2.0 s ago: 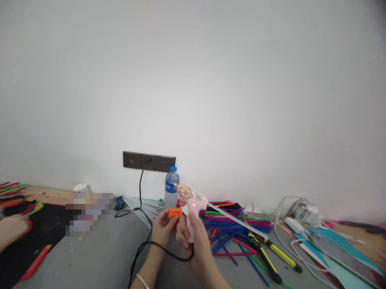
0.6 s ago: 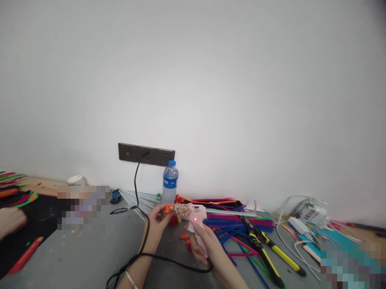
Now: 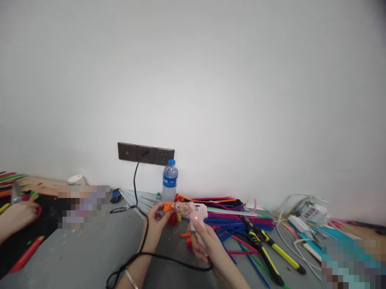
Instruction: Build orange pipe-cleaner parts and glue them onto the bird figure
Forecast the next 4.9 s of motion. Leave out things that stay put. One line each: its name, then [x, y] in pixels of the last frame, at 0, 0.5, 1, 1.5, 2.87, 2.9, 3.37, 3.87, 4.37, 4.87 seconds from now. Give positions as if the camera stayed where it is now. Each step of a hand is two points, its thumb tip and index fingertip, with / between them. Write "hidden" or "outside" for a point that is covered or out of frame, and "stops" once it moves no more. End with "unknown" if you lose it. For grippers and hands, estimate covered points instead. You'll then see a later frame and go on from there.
pink hot glue gun: [195, 215] [196, 215] [196, 214] [200, 212] [194, 216] [193, 216] [208, 210] [105, 217] [86, 253] [92, 256]
orange pipe-cleaner bundle: [168, 206] [168, 205] [167, 204] [168, 207] [166, 205] [165, 205] [166, 206] [178, 217] [176, 214] [176, 213]
left hand: [171, 210]/[170, 206] [169, 208]/[168, 204] [169, 208]/[168, 203] [170, 208]/[169, 205] [167, 206]/[166, 207] [167, 206]/[165, 207] [169, 208]/[168, 208] [179, 218]/[177, 215] [179, 217]/[179, 214] [179, 216]/[177, 211]
right hand: [196, 220]/[188, 231] [196, 219]/[190, 230] [193, 220]/[191, 230] [199, 218]/[190, 221] [191, 223]/[187, 225] [191, 223]/[186, 224] [204, 216]/[200, 228] [99, 252]/[108, 230] [87, 281]/[90, 267] [197, 231]/[192, 233]

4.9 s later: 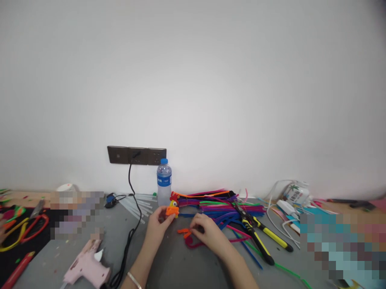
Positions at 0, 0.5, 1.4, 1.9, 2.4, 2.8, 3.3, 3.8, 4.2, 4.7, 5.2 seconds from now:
orange pipe-cleaner bundle: [172, 211] [171, 211] [178, 216] [179, 216] [179, 216] [180, 217] stops
short orange pipe-cleaner piece: [188, 234] [187, 227] [187, 215] [183, 217] [183, 217] stops
left hand: [175, 214]/[173, 210] [175, 213]/[173, 209] [180, 219]/[180, 216] [181, 220]/[181, 219] [181, 220]/[181, 218] [182, 221]/[182, 218] [182, 221]/[183, 219] [182, 222]/[182, 220] [181, 221]/[181, 218] [181, 221]/[177, 220] [181, 221]/[178, 220]
right hand: [193, 226]/[189, 229] [193, 229]/[190, 232] [187, 214]/[188, 219] [184, 216]/[187, 222] [185, 217]/[188, 222] [183, 219]/[188, 224] [184, 218]/[188, 224] [191, 214]/[193, 217] [190, 222]/[185, 214] [194, 219]/[191, 214] [190, 226]/[183, 215]

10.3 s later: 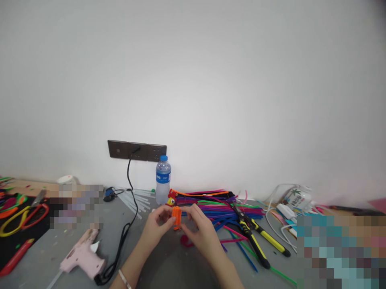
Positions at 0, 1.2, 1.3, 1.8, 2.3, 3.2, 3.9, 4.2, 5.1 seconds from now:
orange pipe-cleaner bundle: [177, 216] [176, 216] [177, 216] [177, 217] [177, 217] [173, 213] [168, 209] [170, 210] [178, 217]
left hand: [176, 217]/[176, 216] [176, 216]/[175, 216] [176, 216]/[176, 216] [176, 217]/[176, 217] [176, 217]/[176, 218] [172, 215]/[172, 214] [167, 208]/[169, 203] [169, 211]/[170, 207] [176, 219]/[180, 217]
right hand: [185, 223]/[179, 211] [186, 224]/[179, 212] [186, 223]/[179, 212] [185, 222]/[179, 212] [186, 222]/[179, 212] [189, 218]/[188, 204] [189, 228]/[182, 231] [185, 222]/[181, 220] [181, 219]/[182, 217]

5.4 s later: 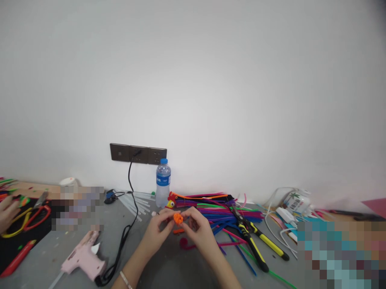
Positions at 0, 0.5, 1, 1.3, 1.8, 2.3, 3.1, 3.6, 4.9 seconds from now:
left hand: [175, 220]/[181, 215] [172, 218]/[179, 212] [171, 218]/[178, 212] [171, 218]/[178, 214] [170, 217]/[177, 213] [171, 217]/[177, 214] [174, 218]/[178, 217] [174, 219]/[176, 224] [177, 225]/[176, 216]

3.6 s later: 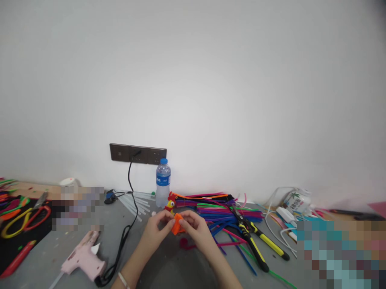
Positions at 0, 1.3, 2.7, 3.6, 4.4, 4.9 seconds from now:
left hand: [174, 220]/[176, 224] [176, 225]/[176, 216] stops

